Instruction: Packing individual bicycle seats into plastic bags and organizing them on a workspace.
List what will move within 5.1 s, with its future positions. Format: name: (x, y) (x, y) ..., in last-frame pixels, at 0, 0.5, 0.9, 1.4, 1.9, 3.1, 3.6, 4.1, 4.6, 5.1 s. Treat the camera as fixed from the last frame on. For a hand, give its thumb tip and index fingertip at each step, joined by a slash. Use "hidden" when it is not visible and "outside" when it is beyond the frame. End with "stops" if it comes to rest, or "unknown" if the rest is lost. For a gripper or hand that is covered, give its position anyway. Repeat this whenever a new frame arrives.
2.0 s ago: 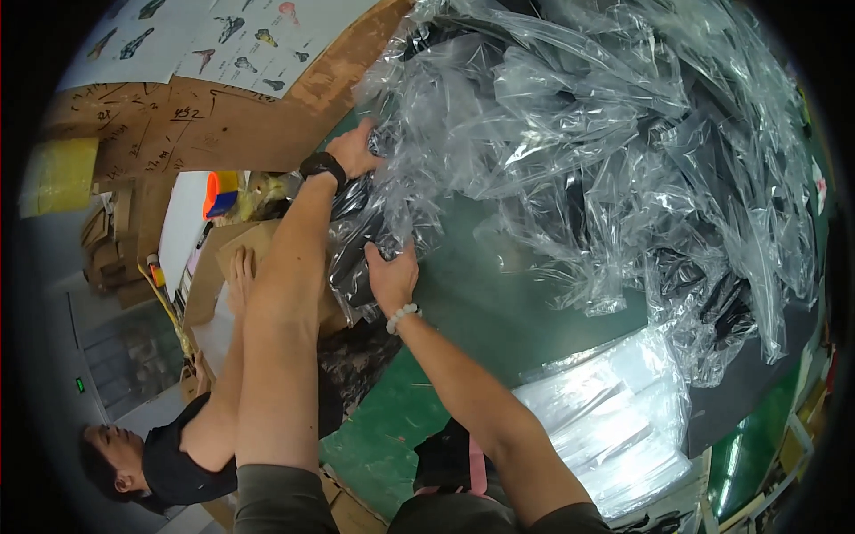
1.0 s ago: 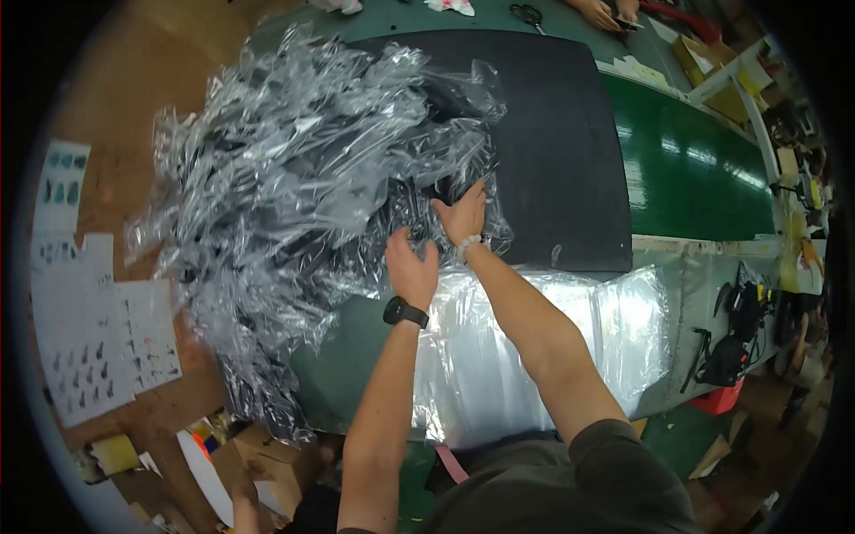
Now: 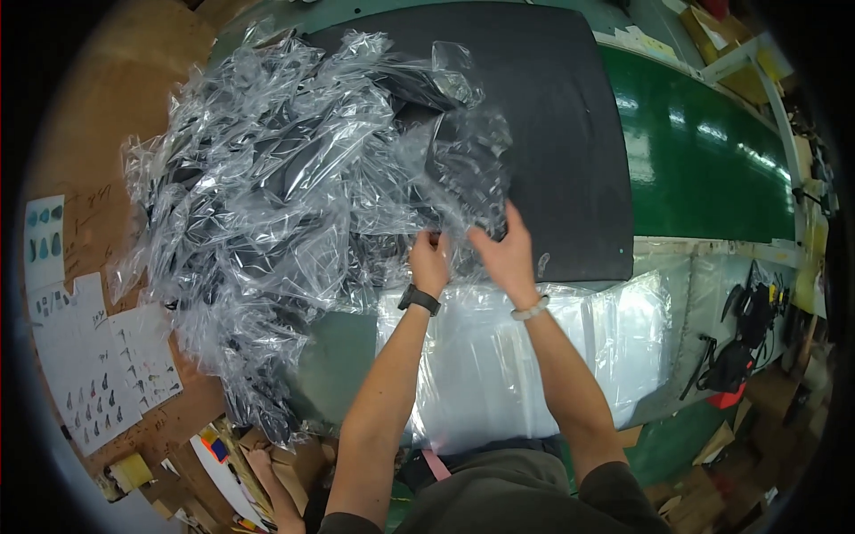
bagged black bicycle seat: (470, 171) (550, 190) (543, 208) (543, 208) (546, 200) (483, 257) (317, 402) (283, 409) (277, 423) (277, 423)
bagged black bicycle seat: (421, 240) (454, 220) (452, 217) (465, 207) (455, 198) (464, 258) (308, 403) (278, 408) (273, 423) (273, 423)
bagged black bicycle seat: hidden hidden hidden hidden hidden hidden (382, 245) (398, 221) (415, 225) (470, 324)
bagged black bicycle seat: hidden hidden hidden hidden hidden hidden hidden hidden (254, 277) (356, 380)
left hand: (440, 235)/(436, 239) (452, 246)/(423, 235) (461, 212)/(457, 207) (469, 300)/(472, 292) (470, 223)/(431, 208) (475, 267)/(428, 246) (318, 403)/(295, 396) (294, 388)/(269, 384) (296, 260)/(289, 250) (387, 387)/(392, 376)
right hand: (474, 228)/(497, 200) (536, 243)/(552, 232) (462, 287)/(480, 256) (472, 261)/(487, 244) (541, 230)/(581, 211) (490, 259)/(483, 254) (385, 418)/(389, 404) (412, 213)/(433, 187) (448, 244)/(457, 204) (506, 364)/(522, 331)

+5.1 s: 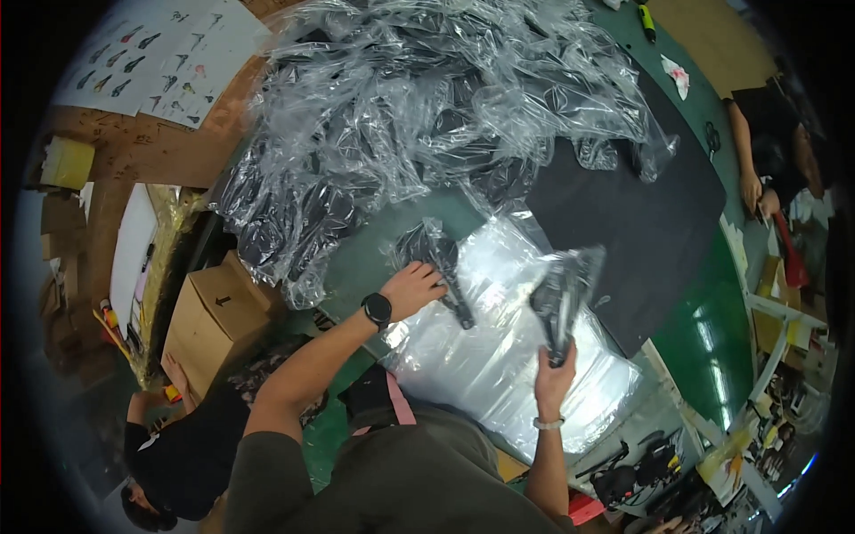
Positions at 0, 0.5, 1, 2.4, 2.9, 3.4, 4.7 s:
bagged black bicycle seat: (564, 300) (441, 270) (416, 280) (346, 250) (330, 240) stops
bagged black bicycle seat: (434, 264) (436, 260) (416, 274) (341, 246) (323, 236) stops
bagged black bicycle seat: hidden hidden hidden (508, 183) (520, 181) (521, 193) (457, 328)
bagged black bicycle seat: hidden hidden hidden hidden (472, 156) (482, 162) (455, 318)
left hand: (431, 293)/(444, 287) (429, 272)/(407, 264) (409, 278)/(386, 267) (330, 284)/(325, 277) (389, 244)/(362, 215) (486, 174)/(473, 127) (439, 311)/(437, 291)
right hand: (543, 349)/(568, 336) (442, 318)/(466, 294) (416, 276)/(416, 270) (360, 271)/(383, 266) (517, 185)/(550, 184) (515, 208)/(541, 211) (472, 350)/(480, 330)

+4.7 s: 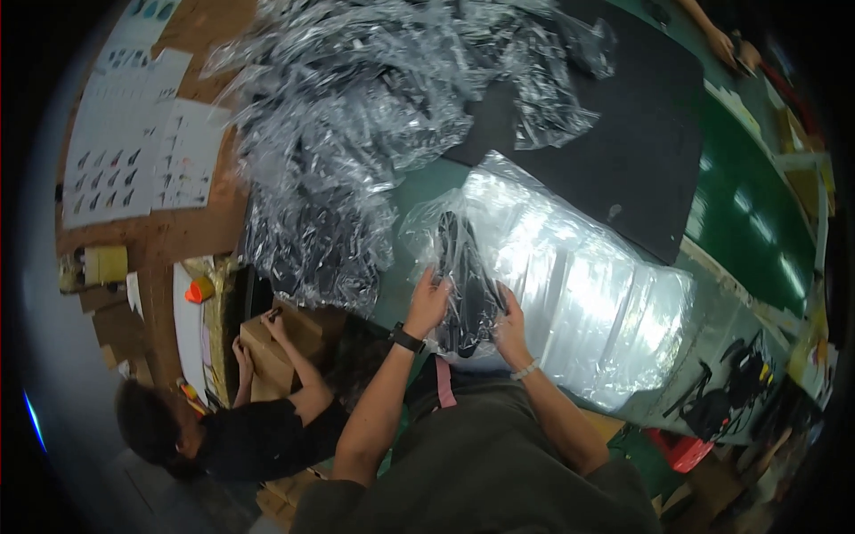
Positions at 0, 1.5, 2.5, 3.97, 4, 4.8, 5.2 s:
bagged black bicycle seat: (465, 287) (370, 254) (370, 254) (370, 254) (370, 254) hidden hidden
bagged black bicycle seat: (460, 278) (363, 251) (363, 251) (363, 251) (363, 251) hidden hidden
bagged black bicycle seat: (548, 100) (545, 88) (571, 171) (460, 318) (452, 315) (416, 278) (407, 273)
bagged black bicycle seat: hidden hidden (451, 115) (451, 317) (444, 315) (412, 273) (399, 271)
left hand: (446, 279)/(440, 261) (412, 307)/(438, 302) (449, 139)/(465, 153) (404, 336)/(410, 329) (400, 336)/(406, 329) (450, 259)/(454, 233) (444, 312)/(434, 288)
right hand: (488, 304)/(492, 282) (529, 113)/(563, 90) (562, 218)/(564, 207) (489, 293)/(485, 281) (479, 283)/(478, 272) (409, 335)/(415, 321) (628, 333)/(657, 345)

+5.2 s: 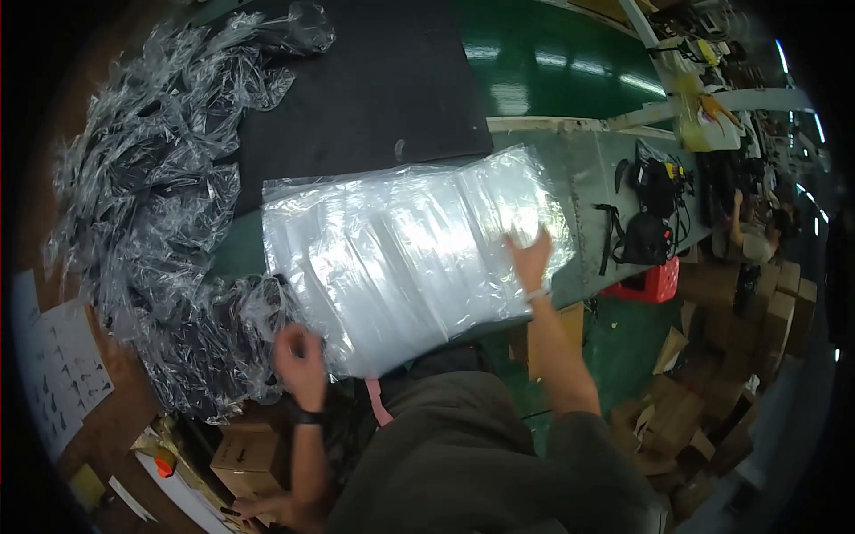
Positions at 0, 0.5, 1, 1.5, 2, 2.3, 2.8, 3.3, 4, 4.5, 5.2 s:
stack of clear plastic bags: (412, 260) (412, 260) (412, 258) (418, 254) (410, 257) (440, 252) (539, 238) (624, 220) (593, 221) (596, 214) (591, 213)
bagged black bicycle seat: hidden hidden hidden hidden hidden hidden hidden hidden hidden (197, 201) (204, 174)
left hand: (317, 338)/(297, 324) (363, 321)/(322, 303) (365, 318)/(322, 296) (372, 313)/(331, 297) (350, 313)/(312, 298) (340, 297)/(304, 297) (384, 284)/(345, 280) (505, 282)/(480, 258) (481, 312)/(459, 296) (355, 327)/(319, 319) (292, 330)/(267, 320)
right hand: (505, 237)/(543, 227) (510, 244)/(538, 240) (513, 250)/(526, 248) (519, 253)/(530, 246) (504, 254)/(511, 247) (531, 249)/(530, 237) (629, 234)/(630, 220) (699, 214)/(702, 202) (558, 229)/(574, 216) (547, 216)/(565, 199) (200, 141)/(232, 130)

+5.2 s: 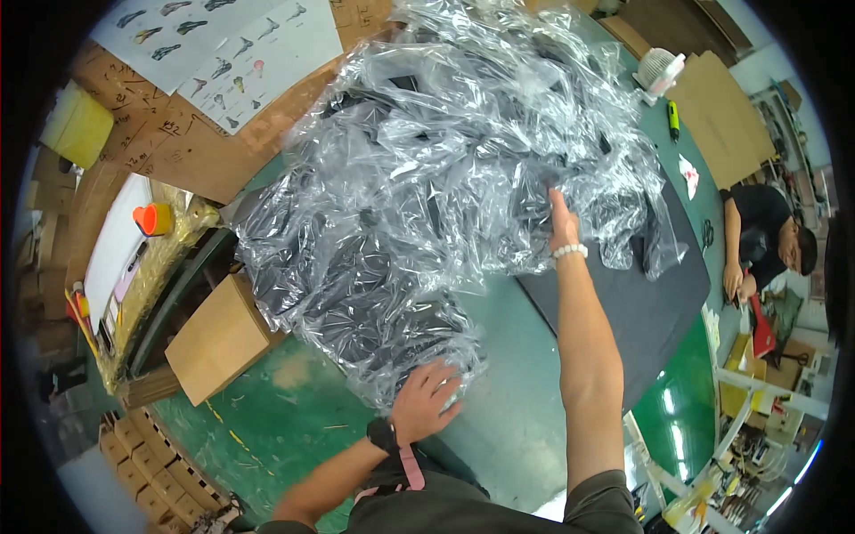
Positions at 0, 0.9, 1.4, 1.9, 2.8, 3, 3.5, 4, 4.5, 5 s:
bagged black bicycle seat: (528, 214) (547, 384) (572, 431) (553, 395) (482, 450) (468, 430) (463, 385) stops
bagged black bicycle seat: hidden (540, 175) (529, 521) (539, 411) (476, 451) (462, 433) (455, 389) stops
bagged black bicycle seat: (657, 234) (657, 234) (657, 234) (657, 234) (657, 234) (657, 234) (657, 234) (653, 235) (593, 328) (560, 407)
bagged black bicycle seat: hidden hidden hidden hidden hidden hidden (504, 226) (562, 204) (549, 213) (525, 427)
left hand: (460, 406)/(456, 380) (555, 189)/(546, 180) (514, 498)/(533, 488) (523, 414)/(511, 395) (485, 446)/(482, 442) (469, 420)/(471, 421) (444, 381)/(461, 383) (596, 225)/(591, 193) (565, 250)/(547, 230) (529, 418)/(526, 406)
right hand: (550, 189)/(552, 206) (529, 389)/(556, 376) (517, 488)/(499, 476) (532, 394)/(534, 395) (474, 440)/(478, 422) (455, 425)/(453, 406) (465, 395)/(476, 375) (633, 245)/(652, 239) (586, 376)/(595, 363) (563, 448)/(567, 439)

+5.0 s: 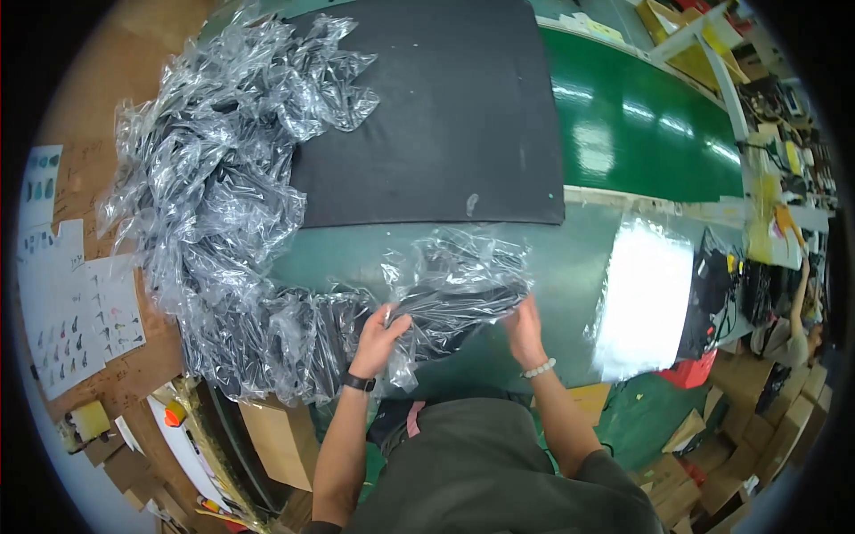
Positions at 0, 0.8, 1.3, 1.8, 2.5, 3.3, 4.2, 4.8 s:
bagged black bicycle seat: (470, 264) (473, 267) (453, 346) (447, 345) (385, 339) (374, 340) stops
bagged black bicycle seat: (452, 314) (471, 278) (453, 350) (448, 349) (380, 343) (365, 343) stops
bagged black bicycle seat: (341, 96) (341, 96) (341, 96) (341, 96) (341, 96) (358, 115) (470, 292) (468, 298)
bagged black bicycle seat: hidden hidden hidden hidden (268, 162) (277, 156) (445, 287) (463, 293)
left hand: (406, 317)/(404, 305) (456, 283)/(426, 255) (472, 348)/(485, 354) (457, 355)/(448, 352) (392, 366)/(373, 349) (289, 172)/(283, 166) (433, 302)/(443, 293) (451, 279)/(419, 268)
right hand: (519, 297)/(518, 284) (492, 273)/(483, 275) (451, 360)/(436, 339) (444, 356)/(446, 332) (394, 349)/(405, 335) (382, 156)/(387, 130) (498, 308)/(513, 287) (460, 283)/(476, 270)

